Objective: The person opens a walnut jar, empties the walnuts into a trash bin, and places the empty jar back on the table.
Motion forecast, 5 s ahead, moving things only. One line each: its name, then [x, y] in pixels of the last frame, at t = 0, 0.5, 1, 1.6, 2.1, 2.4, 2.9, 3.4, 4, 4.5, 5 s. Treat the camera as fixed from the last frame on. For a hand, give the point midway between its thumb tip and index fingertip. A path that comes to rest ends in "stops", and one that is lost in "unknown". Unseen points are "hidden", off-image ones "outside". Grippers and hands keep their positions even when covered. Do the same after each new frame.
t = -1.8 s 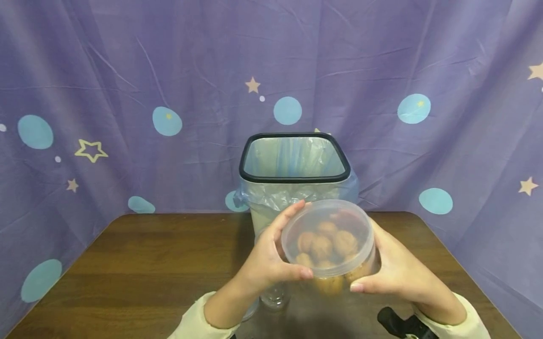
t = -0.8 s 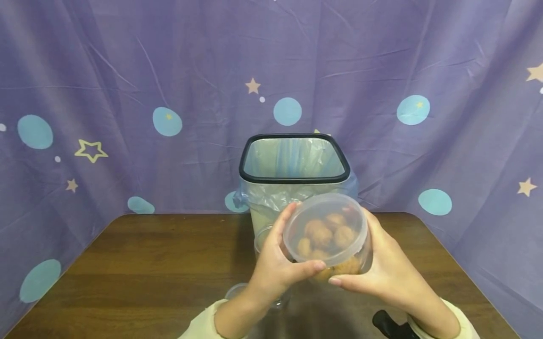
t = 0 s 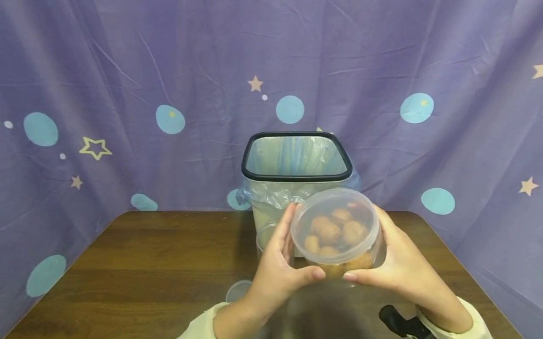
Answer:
wide clear plastic jar of walnuts: [339, 245] [344, 260] [341, 273] [337, 273] [337, 266] [335, 257] [330, 250] [334, 249] [345, 253] [340, 278] [336, 288]
large translucent round lid: [334, 225] [339, 241] [336, 253] [331, 254] [331, 246] [329, 240] [322, 236] [327, 235] [339, 238] [332, 265] [328, 278]
left hand: [298, 230] [300, 234] [300, 238] [303, 245] [305, 244] [306, 240] [302, 238] [303, 240] [297, 240] [292, 249] [292, 260]
right hand: [342, 237] [349, 246] [351, 255] [342, 253] [339, 251] [337, 249] [330, 248] [332, 246] [348, 248] [344, 267] [342, 276]

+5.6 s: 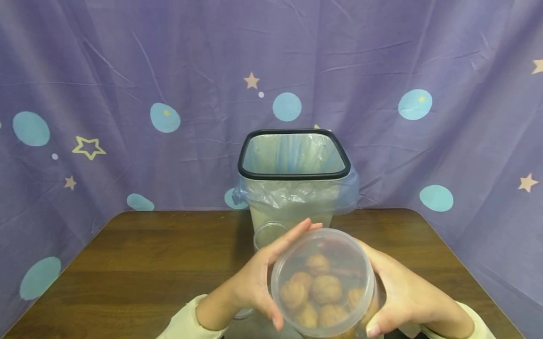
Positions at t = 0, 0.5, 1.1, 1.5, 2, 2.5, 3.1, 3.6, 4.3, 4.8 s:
wide clear plastic jar of walnuts: [331, 294] [332, 287] [329, 270] [327, 264] [332, 266] [330, 288] [321, 300] [323, 294] [325, 285] [331, 280]
large translucent round lid: [322, 282] [323, 271] [319, 257] [319, 253] [326, 251] [321, 275] [312, 290] [315, 281] [315, 269] [310, 262]
left hand: [292, 269] [291, 257] [292, 250] [295, 249] [285, 252] [280, 258] [279, 281] [286, 277] [288, 267] [285, 261]
right hand: [337, 278] [335, 271] [329, 264] [328, 260] [337, 258] [334, 273] [327, 285] [327, 280] [328, 275] [333, 273]

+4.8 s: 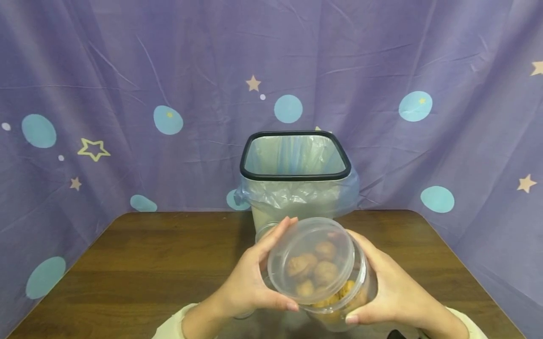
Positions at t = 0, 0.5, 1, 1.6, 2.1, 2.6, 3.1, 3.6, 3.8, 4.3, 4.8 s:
wide clear plastic jar of walnuts: [331, 279] [340, 269] [347, 259] [350, 254] [354, 250] [355, 249] [356, 249] [357, 248] [359, 243] [369, 233] [385, 214]
large translucent round lid: [311, 261] [301, 264] [295, 281] [296, 308] [294, 318] [291, 330] [284, 334] [280, 332] [290, 332] stops
left hand: [286, 260] [277, 266] [271, 282] [268, 299] [268, 308] [270, 317] [265, 323] [264, 322] [266, 321] [260, 321] [239, 288]
right hand: [333, 272] [343, 264] [350, 256] [356, 251] [358, 248] [359, 247] [358, 247] [360, 246] [362, 242] [372, 232] [387, 217]

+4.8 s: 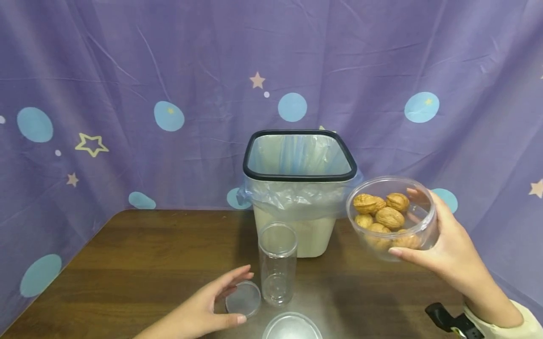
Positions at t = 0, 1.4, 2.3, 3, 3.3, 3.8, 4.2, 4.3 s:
wide clear plastic jar of walnuts: [392, 218] [401, 178] [387, 144] [370, 127] [366, 123] [361, 123] [356, 123] hidden
left hand: [241, 291] [229, 189] [247, 148] [255, 140] [257, 143] stops
right hand: [394, 221] [403, 178] [390, 142] [373, 124] [367, 122] [363, 120] [358, 125] unknown

